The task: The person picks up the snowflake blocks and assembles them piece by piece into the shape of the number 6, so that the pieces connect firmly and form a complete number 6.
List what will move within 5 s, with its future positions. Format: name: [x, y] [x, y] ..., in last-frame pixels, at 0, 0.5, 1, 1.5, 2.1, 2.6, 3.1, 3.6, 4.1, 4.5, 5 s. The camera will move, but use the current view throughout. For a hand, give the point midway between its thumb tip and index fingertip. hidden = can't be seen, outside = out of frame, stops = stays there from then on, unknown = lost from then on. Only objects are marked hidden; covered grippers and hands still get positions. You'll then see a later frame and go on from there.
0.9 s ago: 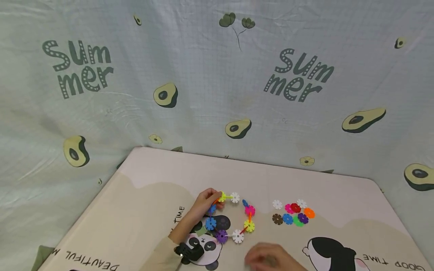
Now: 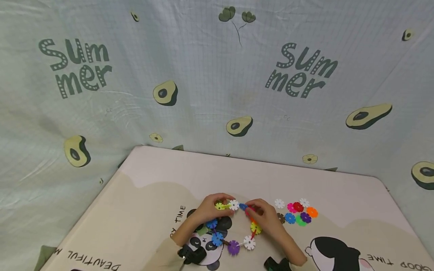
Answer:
multicolored snowflake block assembly: [234, 226] [235, 227] [236, 230] [238, 214] [241, 218] [240, 217] [242, 218] [240, 227] [241, 237] [241, 239] [246, 243]
white snowflake block: [279, 203] [279, 203] [279, 203] [279, 203] [279, 203] [279, 203] [279, 203] [280, 207] [273, 203] [262, 208] [254, 214]
left hand: [232, 206] [233, 208] [235, 210] [220, 187] [229, 204] [226, 196] [231, 203] [233, 205] [237, 212] [239, 218] [246, 220]
right hand: [242, 208] [241, 210] [241, 212] [251, 211] [251, 211] [255, 208] [271, 204] [272, 208] [266, 206] [257, 210] [254, 215]

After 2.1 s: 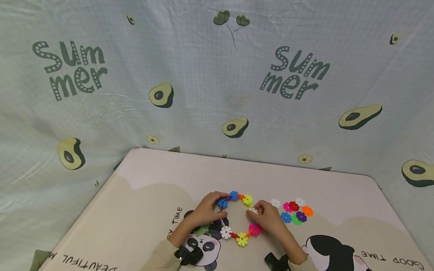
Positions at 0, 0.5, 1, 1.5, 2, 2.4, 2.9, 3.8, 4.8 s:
multicolored snowflake block assembly: [238, 218] [237, 217] [238, 218] [236, 227] [238, 237] [238, 239] [242, 243] stops
white snowflake block: [276, 203] [276, 203] [276, 203] [276, 207] [269, 203] [258, 208] [251, 214] stops
left hand: [226, 205] [223, 197] [227, 203] [230, 206] [234, 213] [236, 218] [242, 220] stops
right hand: [248, 212] [252, 208] [267, 204] [269, 208] [263, 206] [254, 210] [250, 215] [249, 215] [247, 215]

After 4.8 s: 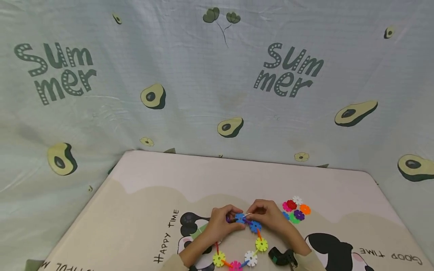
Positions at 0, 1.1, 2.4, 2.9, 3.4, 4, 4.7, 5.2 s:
brown snowflake block: hidden [274, 219] [254, 210] [251, 210] [251, 210] [248, 207] stops
right hand: [244, 216] [269, 220] [252, 207] [249, 208] [253, 206] [270, 202] [282, 206] [286, 207]

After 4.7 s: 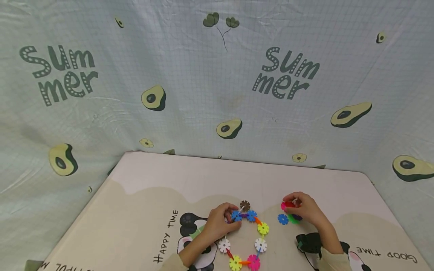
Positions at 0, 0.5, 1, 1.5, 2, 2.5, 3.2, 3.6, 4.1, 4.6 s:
white snowflake block: [241, 210] [241, 210] [241, 211] [241, 213] [241, 213] [241, 216] [239, 217] [236, 218] stops
brown snowflake block: [245, 205] [245, 205] [245, 207] [244, 207] [245, 208] [246, 212] [243, 213] [240, 213] stops
red snowflake block: [290, 205] [289, 206] [286, 204] [264, 205] [255, 208] [252, 210] [250, 210] [245, 209] [245, 208] [242, 208]
left hand: [237, 216] [237, 217] [239, 216] [234, 206] [240, 206] [241, 210] [241, 210] [237, 211] stops
right hand: [281, 206] [284, 207] [281, 205] [264, 205] [254, 208] [251, 210] [252, 210] [268, 206] [278, 207] [283, 205]

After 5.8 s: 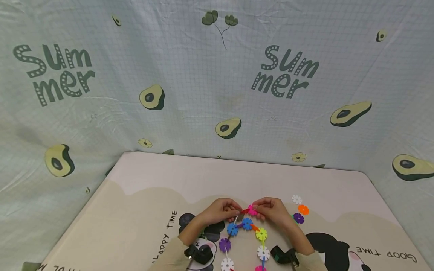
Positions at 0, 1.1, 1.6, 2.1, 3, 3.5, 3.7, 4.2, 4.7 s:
white snowflake block: [235, 221] [230, 226] [231, 226] [231, 226] [232, 226] [231, 228] stops
brown snowflake block: [239, 216] [232, 220] [233, 220] [233, 220] [233, 220] [233, 223] stops
red snowflake block: [245, 212] [237, 214] [239, 215] stops
pink snowflake block: [253, 210] [243, 212] [245, 214] stops
blue snowflake block: [283, 219] [283, 219] [282, 219] [280, 219] [255, 212] stops
right hand: [251, 206] [273, 205] [280, 218] [278, 216] [256, 212] [251, 212] stops

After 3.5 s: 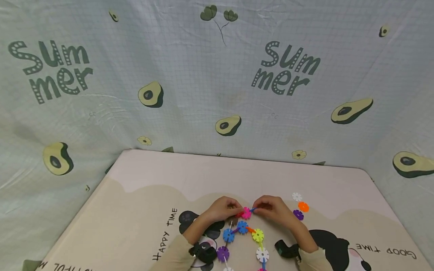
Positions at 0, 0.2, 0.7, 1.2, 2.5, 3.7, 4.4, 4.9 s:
right hand: [251, 209] [250, 209] [250, 210] [251, 210] [252, 207] [252, 209] [287, 217] [288, 213]

